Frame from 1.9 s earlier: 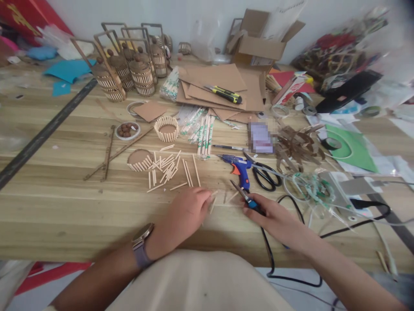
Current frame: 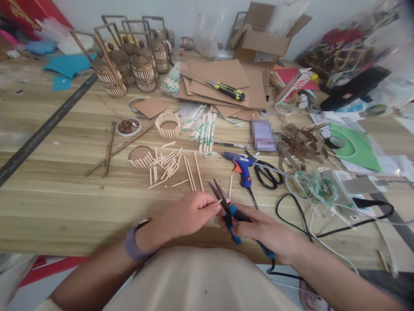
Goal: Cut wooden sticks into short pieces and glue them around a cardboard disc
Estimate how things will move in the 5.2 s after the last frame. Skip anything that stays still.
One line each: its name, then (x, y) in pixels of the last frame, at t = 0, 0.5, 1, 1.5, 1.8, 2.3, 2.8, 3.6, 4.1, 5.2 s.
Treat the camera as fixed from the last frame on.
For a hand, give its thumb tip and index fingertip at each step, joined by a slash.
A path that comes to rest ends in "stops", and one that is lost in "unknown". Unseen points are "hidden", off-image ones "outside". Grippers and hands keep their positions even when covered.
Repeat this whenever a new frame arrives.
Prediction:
blue-handled pliers: (229, 210) (231, 212) (231, 210) (228, 207) (220, 219) (220, 219) (238, 197) (227, 207) (231, 211) (229, 211)
short wooden stick piece: (224, 214) (224, 214) (224, 214) (224, 214) (220, 210) (215, 204) (216, 197) (218, 199) (222, 202) hidden
left hand: (219, 204)/(217, 220) (221, 206)/(218, 220) (217, 204)/(213, 215) (177, 179)/(177, 186) (174, 178)/(174, 177) (217, 200)/(213, 212) (215, 195)/(212, 207) (217, 201)/(214, 214) (221, 204)/(214, 218) (179, 183)/(179, 191)
right hand: (233, 231)/(221, 219) (230, 230)/(230, 227) (224, 222)/(231, 225) (237, 205)/(227, 203) (223, 205)/(225, 209) (221, 205)/(218, 206) (232, 211)/(228, 206) (229, 229)/(221, 220) (218, 221)/(227, 226) (219, 220)/(223, 225)

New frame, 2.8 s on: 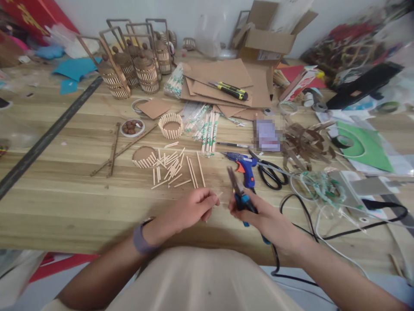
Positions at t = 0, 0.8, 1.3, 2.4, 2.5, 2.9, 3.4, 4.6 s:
blue-handled pliers: (241, 198) (230, 208) (234, 211) (232, 211) (230, 212) (233, 207) (229, 210) (249, 196)
short wooden stick: hidden hidden hidden (189, 183) (192, 183) (213, 198) (218, 203) (219, 199)
left hand: (218, 195)/(215, 208) (220, 201)/(217, 215) (223, 205)/(217, 218) (181, 183)/(182, 191) (186, 186)/(187, 192) (212, 201)/(215, 202) (215, 206)/(219, 214) (217, 202)/(216, 210)
right hand: (235, 211)/(231, 206) (232, 230)/(224, 220) (221, 221)/(230, 226) (221, 221)/(226, 225) (223, 222)/(224, 225) (226, 218)/(223, 217) (224, 221)/(220, 220) (235, 206)/(239, 205)

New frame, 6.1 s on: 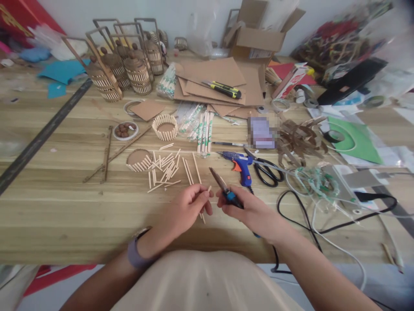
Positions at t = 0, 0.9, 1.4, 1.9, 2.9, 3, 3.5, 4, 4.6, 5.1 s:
blue-handled pliers: (228, 194) (237, 208) (240, 210) (227, 183) (225, 184) (227, 187) (226, 191) (234, 210) (232, 210) (230, 209)
medium-length wooden stick: hidden hidden (233, 201) (224, 197) (209, 190) (207, 189) (210, 188) (221, 199) (224, 200) (225, 198)
short wooden stick: (209, 189) (227, 199) (220, 196) (213, 193) hidden hidden hidden hidden hidden hidden
left hand: (211, 190)/(213, 201) (228, 197)/(226, 215) (234, 200)/(233, 215) (214, 190)/(215, 204) (217, 193)/(216, 200) (215, 189)/(214, 197) (218, 191)/(217, 197) (222, 206)/(221, 221) (226, 211)/(220, 226) (222, 209)/(218, 222)
right hand: (221, 205)/(219, 200) (232, 223)/(229, 221) (227, 215)/(238, 224) (232, 189)/(230, 185) (210, 195)/(213, 186) (209, 201)/(213, 181) (213, 205)/(217, 190) (236, 229)/(228, 222) unknown

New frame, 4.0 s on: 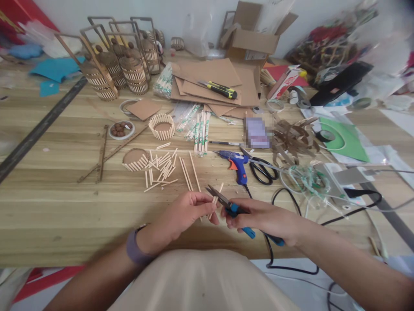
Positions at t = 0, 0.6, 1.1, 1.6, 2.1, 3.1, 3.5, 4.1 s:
blue-handled pliers: (230, 207) (228, 207) (227, 207) (226, 208) (226, 203) (222, 186) (212, 198) (242, 166)
medium-length wooden stick: (217, 197) (220, 198) (221, 196) (220, 196) (217, 188) (206, 188) (195, 201) hidden
left hand: (218, 203)/(217, 218) (222, 208)/(216, 223) (219, 207)/(214, 220) (219, 203)/(213, 222) (211, 195)/(204, 212) (206, 186)/(202, 202) (203, 190)/(207, 201) (217, 199)/(207, 170)

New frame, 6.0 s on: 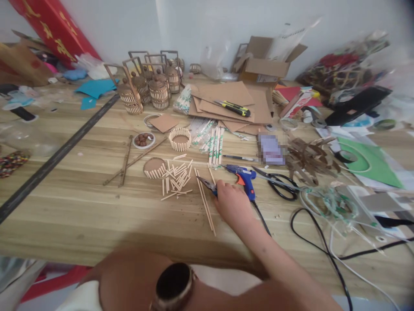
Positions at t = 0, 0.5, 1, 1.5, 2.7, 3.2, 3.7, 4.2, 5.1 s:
blue-handled pliers: (214, 190) (215, 189) (219, 191) (221, 187) (235, 206) (222, 209) (235, 213) (231, 210) (231, 214)
long wooden stick: (212, 176) (212, 176) (212, 176) (215, 183) (197, 169) (210, 171) (222, 176) (227, 179) (230, 180)
right hand: (223, 195)/(220, 192) (225, 194)/(221, 192) (229, 197)/(224, 194) (216, 194)/(217, 198) (216, 217)/(224, 213) (221, 229)/(214, 223) (241, 233)/(229, 227) (237, 231)/(223, 228) (235, 230)/(231, 228)

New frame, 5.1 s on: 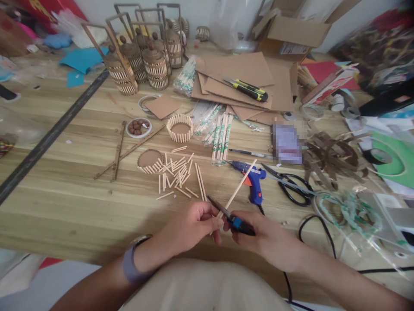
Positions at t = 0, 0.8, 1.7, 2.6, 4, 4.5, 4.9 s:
blue-handled pliers: (234, 221) (233, 221) (228, 212) (222, 190) (217, 195) (241, 222) (231, 219)
long wooden stick: (237, 190) (234, 192) (218, 171) (248, 187) (214, 173) (217, 184) (228, 196)
left hand: (228, 219)/(224, 229) (226, 215)/(226, 234) (207, 193)/(205, 211) (201, 199)/(204, 204) (218, 193)/(221, 198) (215, 199)/(214, 210) (226, 213)/(222, 228)
right hand: (237, 241)/(232, 237) (237, 241)/(232, 236) (227, 226)/(222, 225) (218, 192)/(222, 195) (215, 205)/(212, 183) (240, 236)/(233, 233) (232, 239)/(229, 235)

